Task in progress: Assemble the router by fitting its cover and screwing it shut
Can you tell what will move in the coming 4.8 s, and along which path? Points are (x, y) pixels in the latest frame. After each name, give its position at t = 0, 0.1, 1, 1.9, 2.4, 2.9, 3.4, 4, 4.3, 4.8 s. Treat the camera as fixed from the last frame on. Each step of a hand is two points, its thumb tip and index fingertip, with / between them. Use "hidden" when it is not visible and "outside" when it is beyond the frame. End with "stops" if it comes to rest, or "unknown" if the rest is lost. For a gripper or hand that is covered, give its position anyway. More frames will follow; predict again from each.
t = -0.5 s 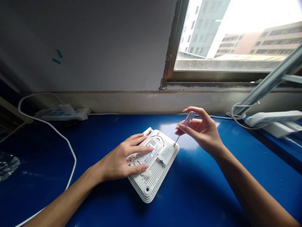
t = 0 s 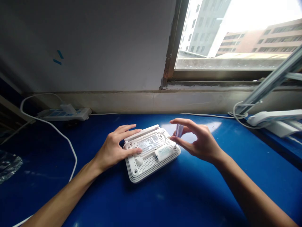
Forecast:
white router: (151, 153) (151, 149) (151, 143) stops
clear-handled screwdriver: (178, 134) (178, 134) (177, 137) (175, 137) (174, 137) (175, 138) (175, 137) (173, 138) (175, 138) (175, 137)
left hand: (141, 150)/(141, 132) (142, 148)/(143, 132) (140, 160)/(152, 142) stops
right hand: (171, 139)/(170, 123) (175, 136)/(169, 123) (171, 140)/(169, 130) (172, 137)/(166, 128) (170, 139)/(165, 130) (171, 138)/(166, 131) (173, 136)/(167, 128) (177, 133)/(165, 125) (173, 135)/(168, 127) (171, 137)/(165, 128)

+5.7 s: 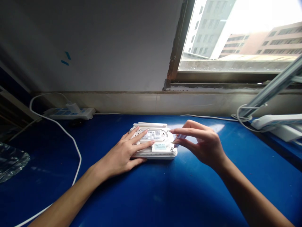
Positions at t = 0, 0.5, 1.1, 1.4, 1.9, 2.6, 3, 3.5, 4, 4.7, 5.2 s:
right hand: (175, 139)/(170, 131) (174, 138)/(171, 130) (173, 141)/(169, 132) (177, 136)/(170, 127) (178, 136)/(170, 126) (174, 140)/(170, 132) (176, 141)/(168, 129) (173, 142)/(170, 132) (173, 137)/(174, 136) (173, 144)/(170, 144) (175, 146)/(174, 149)

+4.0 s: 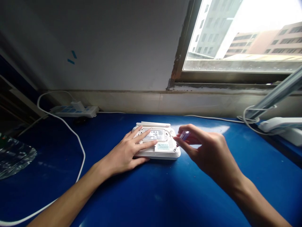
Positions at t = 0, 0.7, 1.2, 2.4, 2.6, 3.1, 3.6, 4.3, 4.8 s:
clear-handled screwdriver: (182, 138) (180, 142) (181, 144) (177, 143) (177, 143) (178, 140) (178, 136) (193, 129) (187, 139)
right hand: (177, 137)/(178, 136) (177, 144)/(174, 144) (178, 146)/(177, 149) unknown

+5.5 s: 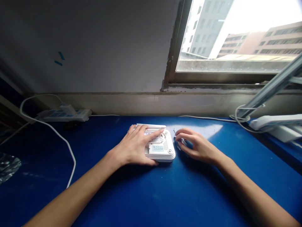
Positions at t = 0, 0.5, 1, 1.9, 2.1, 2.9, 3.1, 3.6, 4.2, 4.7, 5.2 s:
white router: (151, 143) (131, 126) (125, 124) (145, 137) (145, 140) (152, 141) stops
clear-handled screwdriver: (181, 141) (175, 146) (175, 146) (175, 146) (175, 146) (180, 143) (181, 143) (181, 143) (182, 144) stops
left hand: (157, 165)/(164, 130) (136, 120)/(126, 104) (125, 122)/(131, 111) (134, 125)/(137, 123) (135, 126)/(138, 126) (142, 135)/(133, 123) (144, 138)/(134, 124) (141, 137)/(136, 124) (141, 136)/(136, 124) (126, 133)/(121, 141) (131, 133)/(125, 141)
right hand: (180, 144)/(176, 143) (172, 134)/(170, 134) (152, 122)/(157, 118) (164, 130)/(165, 126) (170, 133)/(171, 128) (177, 140)/(173, 140) (179, 140)/(175, 139) (179, 140)/(175, 139) (178, 139)/(175, 137) (173, 133)/(188, 143) (171, 137)/(183, 146)

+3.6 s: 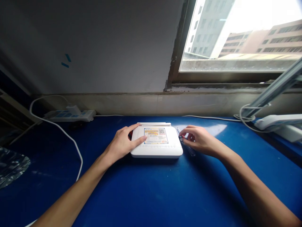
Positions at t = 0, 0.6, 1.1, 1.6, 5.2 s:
left hand: (146, 136)/(140, 124) (146, 135)/(140, 124) (131, 133)/(126, 141) (136, 132)/(131, 141) (127, 103)/(135, 103)
right hand: (184, 139)/(180, 139) (183, 139)/(179, 137) (178, 133)/(193, 142) (176, 136)/(189, 145) (218, 104)/(213, 97)

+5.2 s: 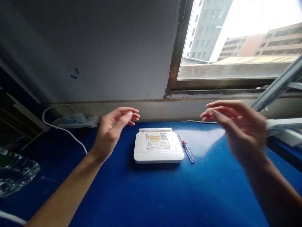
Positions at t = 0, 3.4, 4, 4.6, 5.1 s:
white router: (158, 146) (158, 146) (159, 146) (159, 146) (160, 135)
left hand: (130, 113)/(138, 113) (139, 139)/(143, 132) (157, 162)/(159, 142) (169, 167)/(179, 136) (166, 155)/(155, 108)
right hand: (212, 114)/(207, 107) outside (185, 138)/(188, 140) (188, 147)/(186, 144) (188, 145)/(184, 142)

